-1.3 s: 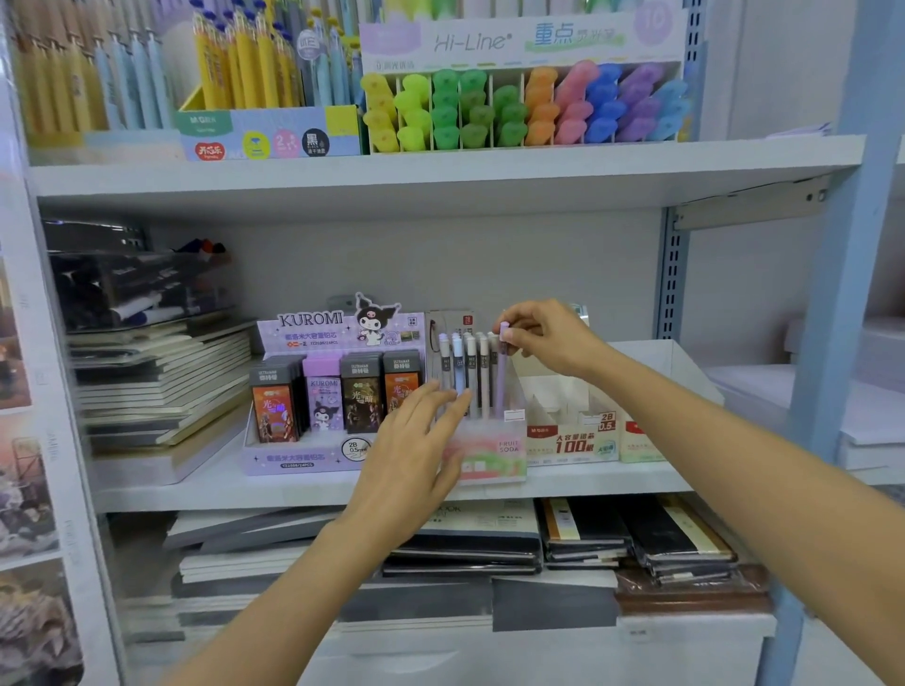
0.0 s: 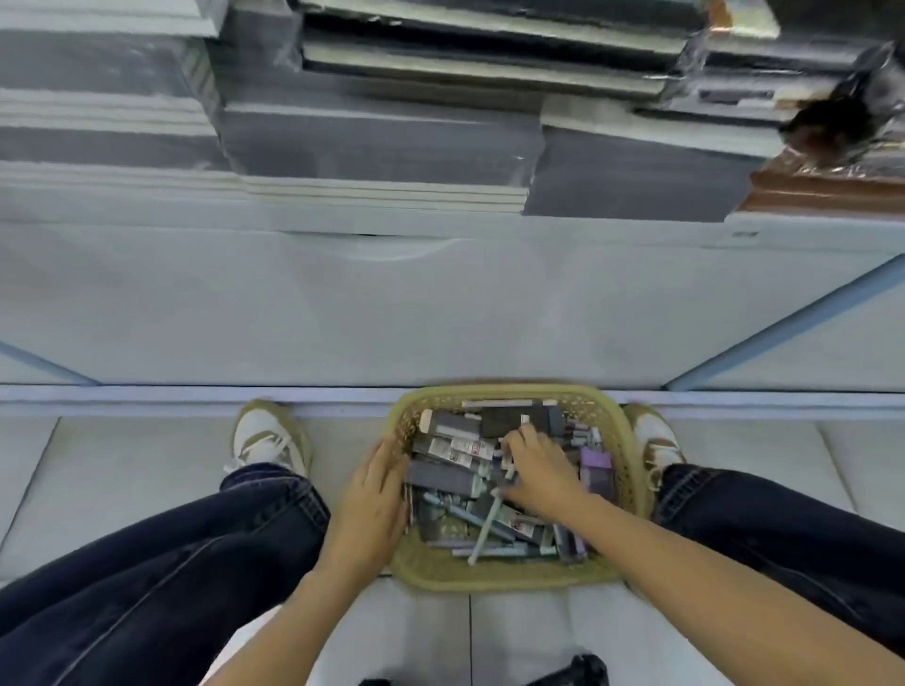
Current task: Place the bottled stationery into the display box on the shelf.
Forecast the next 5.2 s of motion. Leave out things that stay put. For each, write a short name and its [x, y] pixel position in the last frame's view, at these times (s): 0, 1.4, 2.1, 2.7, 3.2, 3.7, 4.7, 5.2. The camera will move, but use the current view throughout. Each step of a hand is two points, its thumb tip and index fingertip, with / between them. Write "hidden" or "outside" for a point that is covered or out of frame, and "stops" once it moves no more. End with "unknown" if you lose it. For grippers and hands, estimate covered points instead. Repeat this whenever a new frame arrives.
white-capped pencil lead case: hidden [482, 472] [478, 361] hidden hidden hidden hidden hidden
green-capped pencil lead case: hidden [418, 448] [377, 369] hidden hidden hidden hidden hidden
green-capped pencil lead case: hidden [455, 470] [449, 438] [419, 277] outside outside hidden hidden
left hand: [398, 496]/[402, 454] [429, 416]/[447, 423] [411, 331]/[409, 349] unknown
right hand: [494, 487]/[503, 449] [429, 455]/[430, 425] [500, 350]/[473, 328] unknown

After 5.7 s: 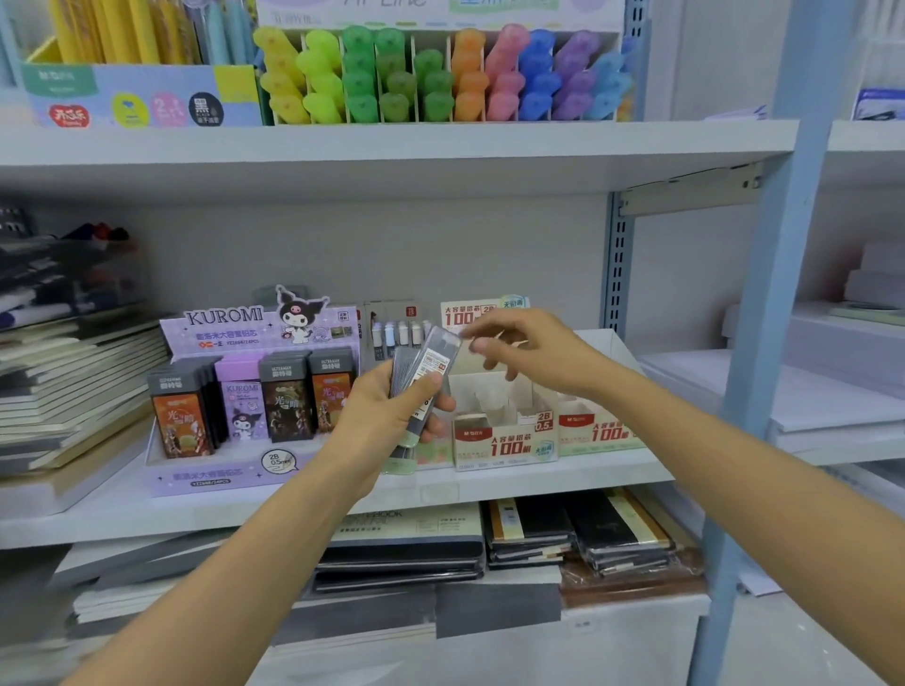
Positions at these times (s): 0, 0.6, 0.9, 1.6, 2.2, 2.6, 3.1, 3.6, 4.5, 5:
white-capped pencil lead case: [472, 423] [472, 423] [472, 423] [467, 424] [468, 437] [480, 433] [469, 412] [490, 387] stops
green-capped pencil lead case: [427, 379] [421, 381] [414, 376] [421, 378] [425, 397] [420, 415] [421, 412] [420, 406] [534, 370] [616, 422]
green-capped pencil lead case: [402, 371] [397, 371] [392, 365] [400, 367] [408, 384] [418, 502] [415, 499] [412, 488] [461, 390] [499, 408]
left hand: [436, 369]/[439, 367] [429, 372]/[432, 371] [420, 370]/[427, 373] [428, 372]/[432, 373] [459, 409]/[437, 398] [459, 419]/[441, 417] [460, 416]/[444, 412] [459, 410]/[440, 406] [503, 385]/[487, 373] [520, 419]/[507, 424]
right hand: [475, 338]/[460, 331] [463, 404]/[454, 404] [478, 383]/[472, 376] [469, 420]/[457, 411] [473, 427]/[454, 420] [479, 397]/[470, 397] [461, 365]/[465, 356] [485, 377]/[464, 346] [530, 358]/[516, 342] [609, 385]/[615, 396]

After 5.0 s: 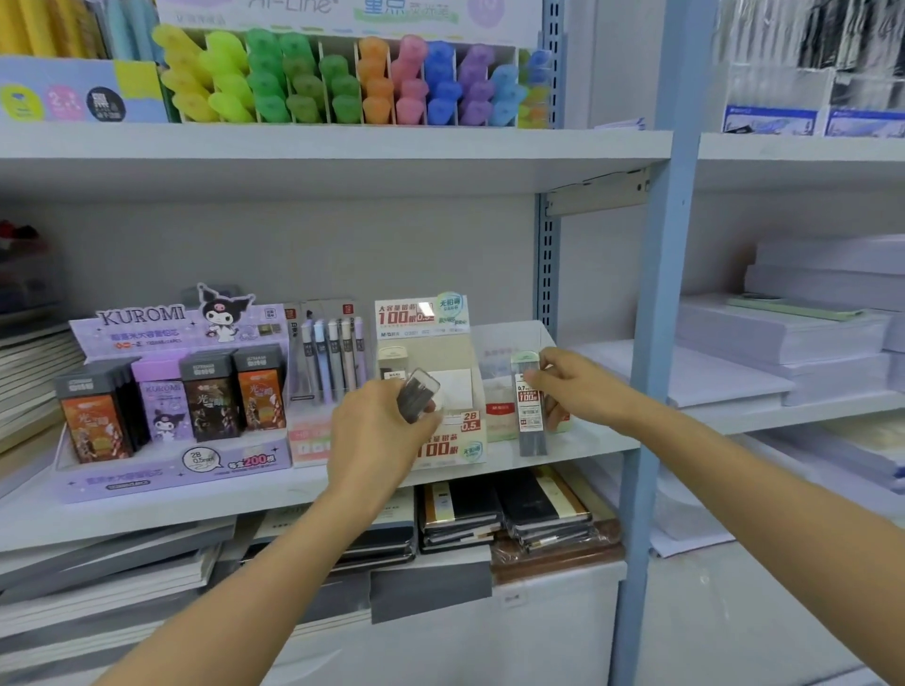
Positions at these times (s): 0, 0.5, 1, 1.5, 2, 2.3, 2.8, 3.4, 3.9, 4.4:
green-capped pencil lead case: [529, 405] [528, 328] [482, 364] hidden hidden hidden [474, 347] hidden hidden hidden
green-capped pencil lead case: [416, 395] [404, 368] [414, 399] [448, 384] [472, 331] [485, 355] [492, 349] [478, 377] stops
left hand: [439, 406]/[427, 411] [420, 378]/[416, 364] [425, 379]/[434, 361] [462, 347]/[470, 352] [443, 309]/[476, 334] [479, 350]/[482, 350] [484, 444]/[493, 390] [438, 565]/[447, 550] outside outside
right hand: [525, 372]/[530, 382] [534, 307]/[526, 307] [488, 349]/[483, 335] [475, 362]/[454, 341] [510, 328]/[500, 345] [494, 330]/[473, 309] [499, 332]/[500, 321] [465, 456]/[462, 469] outside outside

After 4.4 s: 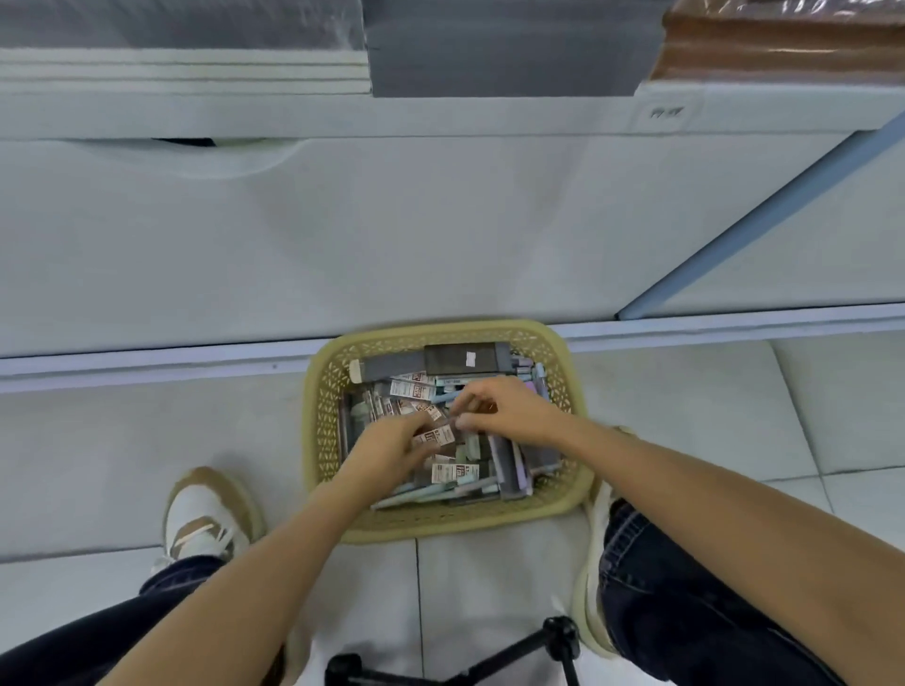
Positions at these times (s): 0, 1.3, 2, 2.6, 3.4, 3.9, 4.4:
green-capped pencil lead case: hidden [366, 434] [400, 371] hidden hidden hidden hidden
green-capped pencil lead case: [436, 436] [292, 404] [359, 335] hidden hidden hidden hidden
green-capped pencil lead case: hidden [272, 400] [330, 348] hidden hidden hidden hidden
left hand: [437, 439]/[433, 433] [301, 422]/[304, 420] [367, 370]/[372, 352] unknown
right hand: [455, 420]/[451, 413] [356, 442]/[378, 434] [429, 335]/[435, 347] unknown

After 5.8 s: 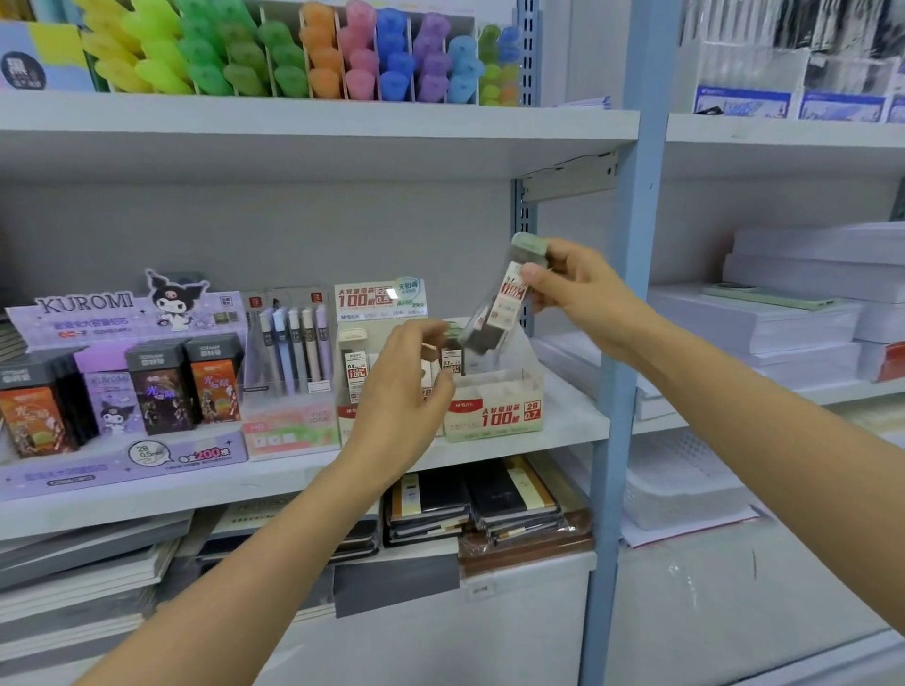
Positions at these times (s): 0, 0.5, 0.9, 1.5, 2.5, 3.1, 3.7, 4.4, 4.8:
green-capped pencil lead case: [506, 297] [487, 310] [472, 327] [472, 348] stops
left hand: [450, 366]/[451, 323] [454, 428]/[473, 373] [455, 429]/[472, 375] [455, 442]/[468, 368] outside outside outside outside outside
right hand: [522, 271]/[508, 264] [492, 286]/[484, 281] [474, 306]/[470, 290] [476, 328]/[472, 300] outside outside outside outside outside

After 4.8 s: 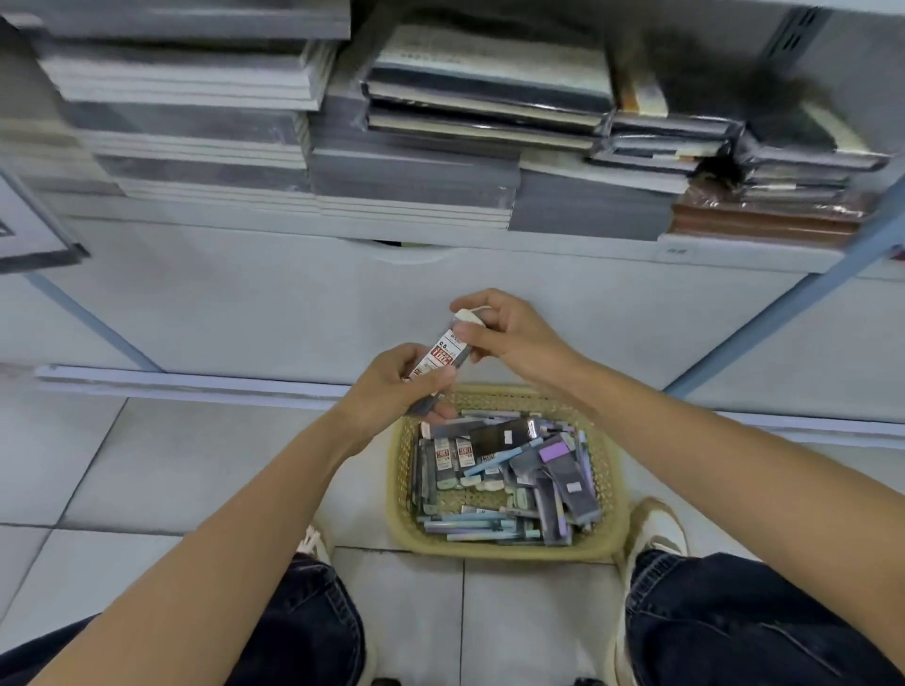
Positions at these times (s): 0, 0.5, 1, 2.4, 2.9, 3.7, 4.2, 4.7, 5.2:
white-capped pencil lead case: [428, 385] outside outside hidden hidden hidden hidden hidden hidden
white-capped pencil lead case: [445, 352] hidden hidden hidden hidden hidden hidden hidden outside
black lead case with orange picture: [502, 437] [502, 437] [502, 437] [502, 437] [488, 446] [372, 429] [372, 412] [370, 307] [407, 120]
pale-capped pencil lead case: hidden hidden hidden hidden hidden [429, 464] [433, 454] [436, 359] [528, 255]
green-capped pencil lead case: hidden hidden hidden hidden hidden hidden [454, 464] [494, 360] [618, 320]
left hand: [453, 371]/[447, 366] outside outside [425, 440]/[430, 409] [430, 444]/[435, 426] [390, 434]/[394, 438] [384, 427]/[388, 426] [422, 334]/[412, 319] [504, 204]/[483, 140]
right hand: [456, 331]/[451, 314] outside outside [497, 413]/[496, 409] [501, 438]/[500, 434] [402, 482]/[416, 469] [438, 458]/[433, 446] [473, 349]/[458, 342] [529, 281]/[519, 296]

